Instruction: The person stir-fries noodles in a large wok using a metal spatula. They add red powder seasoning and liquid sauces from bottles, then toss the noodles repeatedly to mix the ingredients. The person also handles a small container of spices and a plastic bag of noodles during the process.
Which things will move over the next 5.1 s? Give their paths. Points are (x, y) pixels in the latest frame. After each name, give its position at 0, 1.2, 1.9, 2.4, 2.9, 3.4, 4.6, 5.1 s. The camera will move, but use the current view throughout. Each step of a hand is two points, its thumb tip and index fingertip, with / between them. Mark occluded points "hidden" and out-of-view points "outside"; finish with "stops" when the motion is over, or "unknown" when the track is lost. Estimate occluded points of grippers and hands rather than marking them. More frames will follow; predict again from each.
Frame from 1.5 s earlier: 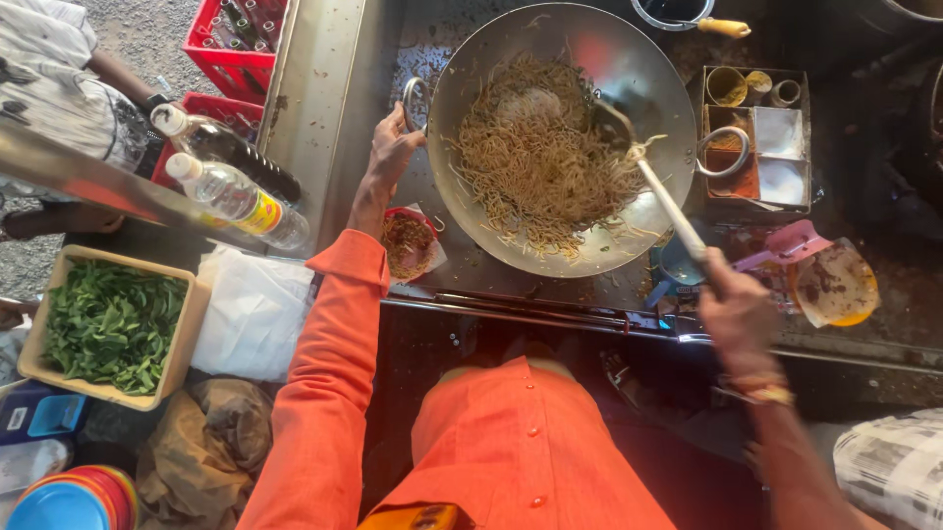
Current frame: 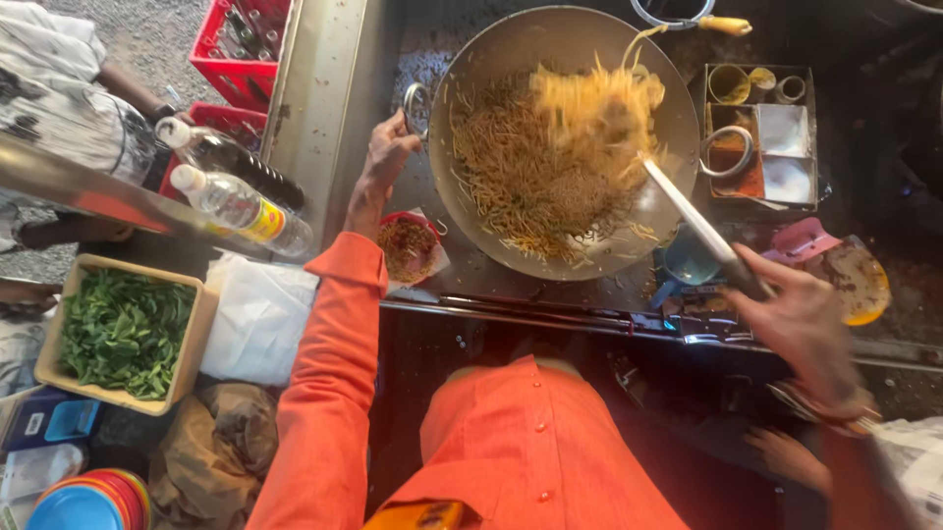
long metal spatula: (687, 211) (602, 219) (591, 198) (665, 231) (636, 226) (581, 246) (668, 149) (656, 219)
pile of noodles: (557, 153) (536, 155) (536, 145) (567, 143) (549, 161) (517, 159) (530, 149) (541, 157)
left hand: (419, 142)/(423, 124) (420, 150)/(419, 112) (421, 148)/(419, 113) (421, 148)/(425, 122) (426, 149)/(422, 115) (421, 152)/(412, 117) (425, 132)/(413, 112) (427, 131)/(417, 102)
right hand: (733, 297)/(744, 251) (630, 264)/(626, 249) (625, 258)/(624, 225) (686, 300)/(693, 255) (661, 273)/(660, 250) (623, 288)/(619, 276) (700, 201)/(711, 169) (750, 239)/(736, 218)

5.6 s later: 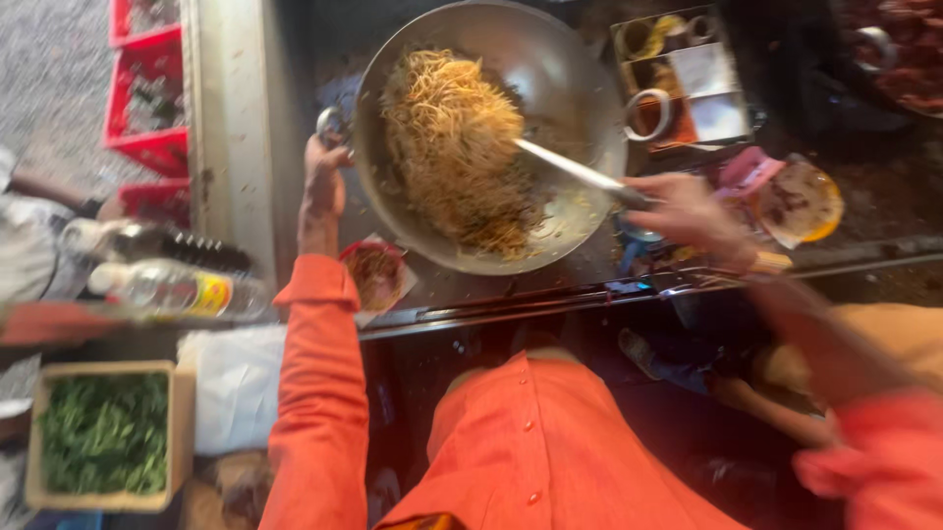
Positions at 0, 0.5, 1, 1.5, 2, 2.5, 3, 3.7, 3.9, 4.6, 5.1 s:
long metal spatula: (572, 168) (522, 189) (641, 231) (584, 183) (539, 173) (602, 153) (647, 224) (491, 190) (517, 168) (604, 194) (496, 98)
pile of noodles: (458, 147) (452, 150) (480, 160) (469, 153) (451, 159) (473, 140) (470, 160) (437, 155) (423, 140) (447, 158) (447, 163)
left hand: (348, 155)/(336, 135) (354, 156)/(339, 139) (356, 154)/(343, 136) (354, 157)/(339, 138) (348, 158)/(334, 140) (350, 160)/(335, 140) (362, 159)/(315, 120) (348, 161)/(314, 117) (342, 160)/(296, 120) (333, 163)/(296, 133) (332, 163)/(294, 130)
right hand: (635, 221)/(621, 194) (562, 236)/(554, 223) (701, 271)/(700, 242) (646, 242)/(640, 210) (581, 210)/(574, 198) (649, 234)/(641, 193) (679, 249)/(688, 246) (531, 231)/(524, 216) (571, 213)/(562, 190) (666, 260)/(669, 223) (563, 132)/(551, 109)

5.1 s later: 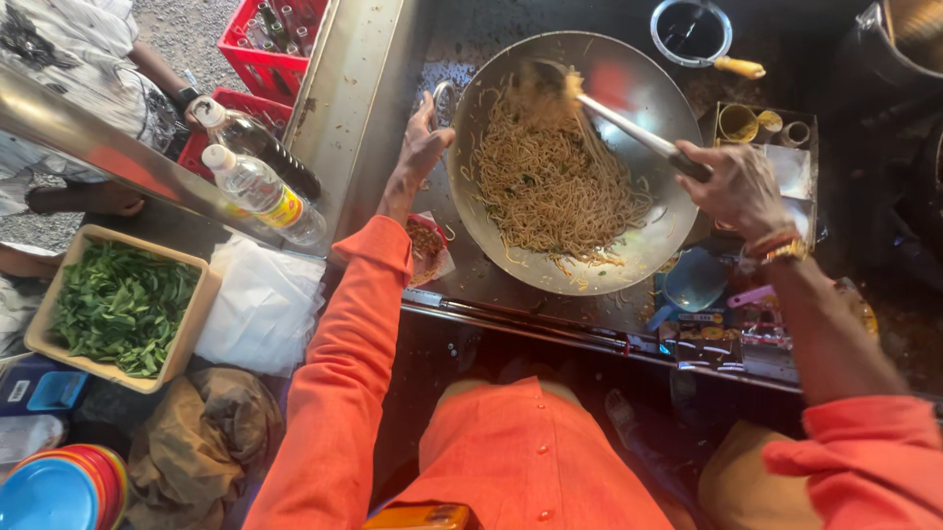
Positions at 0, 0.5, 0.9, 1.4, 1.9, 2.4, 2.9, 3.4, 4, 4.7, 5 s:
long metal spatula: (628, 127) (729, 258) (660, 209) (608, 197) (708, 262) (679, 253) (626, 225) (745, 272) (657, 309) (683, 206) (659, 244)
large steel wok: (576, 162) (581, 151) (579, 148) (579, 150) (587, 193) stops
pile of noodles: (554, 171) (558, 177) (545, 152) (539, 149) (562, 176) (556, 195) (541, 189) (575, 194) (535, 208) (566, 181) (547, 192)
left hand: (450, 131)/(423, 89) (448, 132)/(427, 88) (437, 128)/(423, 87) (438, 129)/(424, 88) (505, 271)/(515, 237) (440, 347)/(446, 313) (456, 331)/(461, 298) (405, 351)/(407, 324) (359, 405)/(357, 376) (380, 370)/(384, 344) (397, 365)/(401, 339)
right hand: (682, 181)/(677, 155) (786, 285)/(789, 272) (714, 274)/(707, 252) (643, 256)/(639, 236) (748, 327)/(747, 297) (735, 309)/(718, 283) (661, 271)/(653, 251) (780, 329)/(776, 300) (684, 325)/(691, 326) (698, 288)/(713, 253) (690, 312)/(689, 278)

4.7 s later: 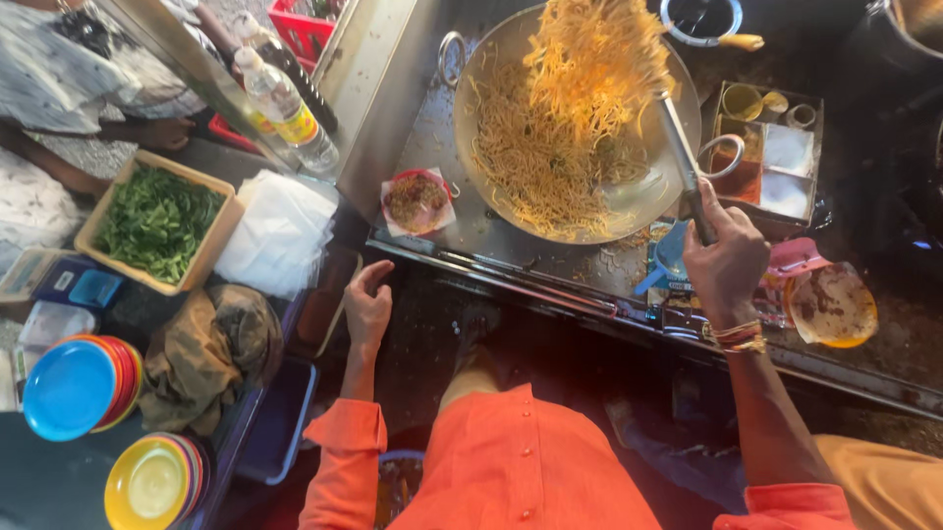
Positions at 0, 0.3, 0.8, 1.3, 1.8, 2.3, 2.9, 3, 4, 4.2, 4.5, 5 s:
long metal spatula: (678, 141) (661, 196) (688, 186) (626, 77) (718, 193) (653, 239) (637, 151) (663, 162) (573, 148) (630, 156) (675, 214) (647, 180)
pile of noodles: (567, 115) (555, 140) (559, 131) (566, 151) (563, 131) (547, 143) (546, 113) (543, 119) (533, 113) (548, 115) (546, 132) (539, 117)
left hand: (381, 288)/(387, 265) (398, 287)/(404, 264) (419, 280)/(425, 257) (407, 269)/(412, 246) (398, 270)/(402, 247) (407, 268)/(413, 243) (391, 307)/(396, 286) (378, 333)/(381, 312) (390, 307)/(393, 285) (378, 333)/(380, 313) (376, 369)/(377, 348) (373, 322)/(374, 299)
right hand: (690, 225)/(704, 187) (687, 265)/(688, 229) (723, 261)/(736, 225) (682, 133)/(682, 109) (744, 214)/(740, 214) (679, 256)/(672, 259) (671, 222)/(672, 183) (707, 242)/(706, 210) (605, 186)/(603, 179) (651, 209)/(657, 183) (714, 259)/(707, 237) (692, 238)/(686, 220)

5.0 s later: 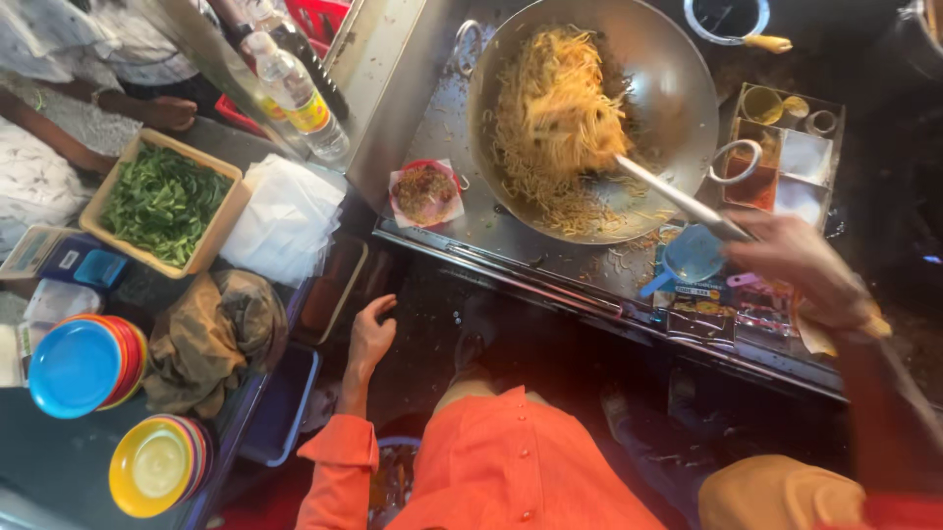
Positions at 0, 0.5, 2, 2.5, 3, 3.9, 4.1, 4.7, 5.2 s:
long metal spatula: (670, 193) (644, 144) (642, 232) (657, 234) (667, 237) (654, 249) (650, 251) (656, 240) (660, 251)
pile of noodles: (560, 125) (575, 118) (586, 144) stops
small metal spice spoon: hidden hidden (824, 242) (850, 213) (840, 226) outside outside (754, 102) (873, 180)
left hand: (388, 321)/(390, 299) (392, 282)/(396, 256) (612, 306)/(604, 300) (634, 305)/(616, 309) (645, 306)/(623, 307) (641, 317)/(627, 327) (638, 318)/(623, 327) (644, 314)/(627, 324) (648, 321)/(628, 323)
right hand: (714, 252)/(708, 234) (669, 207)/(674, 178) (784, 258)/(828, 259) (851, 213)/(853, 211) (854, 222)/(849, 222) outside outside (772, 99)/(766, 100) (880, 178)/(873, 177)

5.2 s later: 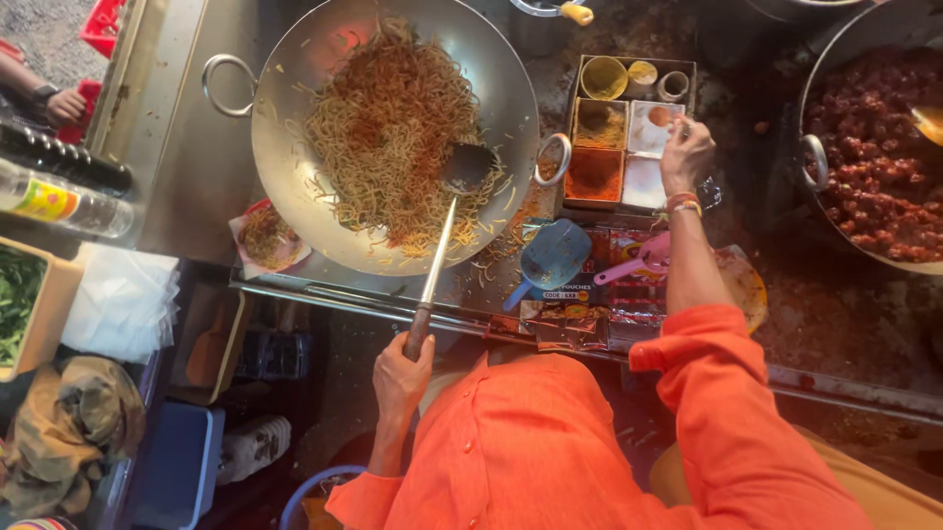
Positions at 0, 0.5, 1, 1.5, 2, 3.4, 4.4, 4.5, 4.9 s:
small metal spice spoon: (672, 122) (676, 133) (519, 37) (600, 104) (694, 194) (677, 136) (576, 66) (572, 38) (662, 163)
right hand: (680, 119)/(676, 118) (689, 122)/(682, 123) (548, 26)/(537, 30) (625, 100)/(613, 100) (714, 190)/(705, 191) (699, 128)/(693, 126) (616, 62)/(610, 66) (594, 47)/(587, 47) (676, 160)/(666, 159)

